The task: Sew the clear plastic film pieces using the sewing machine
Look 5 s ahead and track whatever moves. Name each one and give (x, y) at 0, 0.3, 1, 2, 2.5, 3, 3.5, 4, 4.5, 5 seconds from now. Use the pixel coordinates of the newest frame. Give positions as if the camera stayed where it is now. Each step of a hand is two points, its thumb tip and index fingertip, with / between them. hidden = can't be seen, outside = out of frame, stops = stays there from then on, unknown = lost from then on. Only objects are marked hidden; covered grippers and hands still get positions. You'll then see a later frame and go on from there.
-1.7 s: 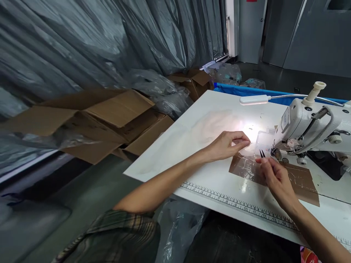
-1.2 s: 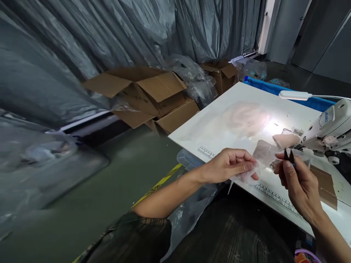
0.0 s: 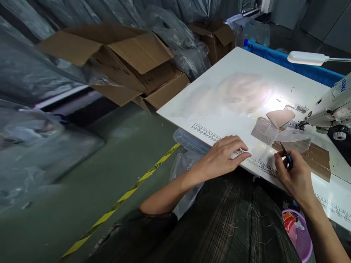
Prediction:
blue and black thread snips: (287, 157) (293, 150) (239, 179) (237, 176) (238, 177) (236, 177) (250, 176) (244, 173) (285, 175) (282, 168)
clear plastic film piece: (239, 154) (248, 170) (218, 190) (220, 189) (219, 190) (219, 188) (218, 183) (222, 184) (215, 167) (247, 93)
left hand: (250, 155)/(248, 150) (250, 163)/(243, 164) (235, 182)/(234, 178) (235, 182)/(234, 181) (234, 182)/(235, 180) (235, 180)/(234, 180) (237, 180)/(234, 178) (242, 179)/(237, 179) (236, 153)/(235, 152) (247, 107)/(251, 101)
right hand: (275, 155)/(276, 157) (286, 150)/(283, 144) (241, 178)/(243, 195) (237, 179)/(240, 192) (242, 176)/(240, 191) (236, 177)/(239, 190) (255, 177)/(243, 181) (244, 176)/(239, 186) (287, 171)/(271, 171) (286, 169)/(274, 169)

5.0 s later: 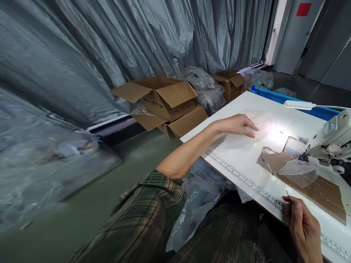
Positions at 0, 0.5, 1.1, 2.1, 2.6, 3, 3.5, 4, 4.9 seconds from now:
blue and black thread snips: (290, 200) (291, 202) (282, 187) (267, 182) (266, 180) (281, 179) (334, 214) outside (350, 205)
small brown cardboard template: (277, 161) (277, 161) (277, 161) (277, 161) (277, 161) (272, 170) (259, 204) outside outside
clear plastic film piece: (299, 172) (299, 172) (299, 172) (299, 172) (299, 172) (299, 172) (299, 172) (299, 172) (294, 149)
clear plastic film piece: (264, 159) (268, 155) (259, 169) (252, 171) (252, 170) (252, 168) (236, 149) (276, 165) (264, 162)
left hand: (254, 138)/(257, 133) (266, 176)/(272, 167) (269, 178)/(265, 173) (266, 181)/(265, 169) (265, 180)/(265, 168) (265, 176)/(264, 165) (253, 152)/(247, 143) (287, 166)/(281, 163) (297, 148)/(293, 148)
right hand: (293, 201)/(282, 202) (294, 201)/(281, 201) (286, 179)/(274, 197) (269, 180)/(267, 198) (267, 177)/(266, 197) (277, 178)/(270, 186) (267, 218)/(258, 207) outside (341, 199)/outside

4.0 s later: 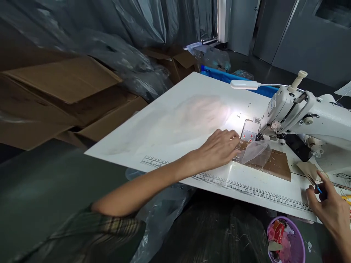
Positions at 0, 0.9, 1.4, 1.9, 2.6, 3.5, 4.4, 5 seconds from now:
blue and black thread snips: (320, 190) (293, 167) (295, 166) stops
clear plastic film piece: (257, 152) (252, 131) (234, 128) hidden hidden hidden hidden hidden
clear plastic film piece: (236, 152) (225, 151) (225, 151) (241, 159) (243, 142) (247, 157) (243, 154) (242, 152)
left hand: (243, 151)/(239, 149) (254, 130)/(251, 131) (235, 141)/(225, 143) (245, 153)/(254, 142) (246, 137)/(239, 136) (252, 149)/(256, 142) (232, 117)/(236, 121) (248, 126)/(248, 126)
right hand: (306, 183)/(314, 169) (287, 165)/(294, 156) (282, 167)/(279, 161) (248, 155)/(241, 157) (259, 145)/(258, 146) (245, 163)/(245, 169) (252, 151)/(250, 154) (252, 153)/(252, 154)

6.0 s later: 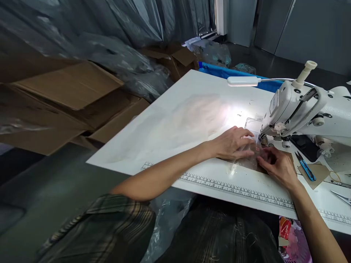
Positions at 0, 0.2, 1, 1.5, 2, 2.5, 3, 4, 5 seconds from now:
left hand: (251, 153)/(253, 142) (252, 148)/(256, 143) (254, 155)/(250, 158) (251, 156)/(247, 159) (250, 155)/(247, 158) (250, 156)/(246, 158) (251, 156)/(247, 158) (250, 157)/(247, 158) (252, 151)/(253, 144)
right hand: (259, 157)/(260, 153) (257, 158)/(256, 156) (261, 155)/(253, 148) (260, 155)/(251, 147) (263, 154)/(252, 147) (260, 156)/(251, 150) (261, 156)/(251, 149) (259, 162)/(250, 157) (260, 160)/(252, 154)

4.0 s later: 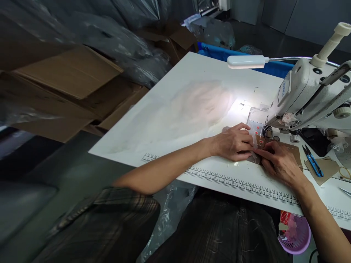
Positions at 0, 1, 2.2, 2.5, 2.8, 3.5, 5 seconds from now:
clear plastic film piece: (254, 148) (255, 145) (256, 138) (258, 135) (258, 134) (258, 136) (259, 125)
left hand: (253, 151)/(250, 151) (256, 143)/(257, 136) (257, 141)/(261, 134) (257, 141)/(261, 135) (258, 140)/(260, 133) (256, 149)/(254, 149) (255, 148)/(257, 142)
right hand: (263, 156)/(253, 150) (263, 154)/(255, 147) (265, 153)/(258, 143) (265, 151)/(259, 142) (267, 149)/(259, 142) (267, 149)/(259, 142) (265, 148)/(260, 138)

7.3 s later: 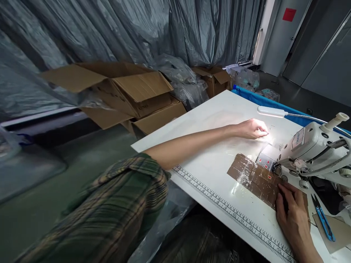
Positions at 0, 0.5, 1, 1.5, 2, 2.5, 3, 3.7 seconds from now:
clear plastic film piece: hidden (206, 159) (240, 178) (246, 176) (253, 202) (261, 187) (263, 196) (261, 189)
left hand: (265, 134)/(266, 137) (212, 160)/(215, 158) (247, 215)/(242, 209) (242, 163)/(241, 165) (261, 178)/(262, 177) (258, 173)/(261, 175) (267, 180)/(263, 182) (257, 168)/(260, 170)
right hand: (278, 194)/(276, 184) (276, 198)/(278, 187) (278, 194)/(277, 185) (280, 194)/(276, 185) (276, 187)/(255, 176) (280, 180)/(277, 173) (271, 185)/(267, 182) (272, 186)/(270, 190)

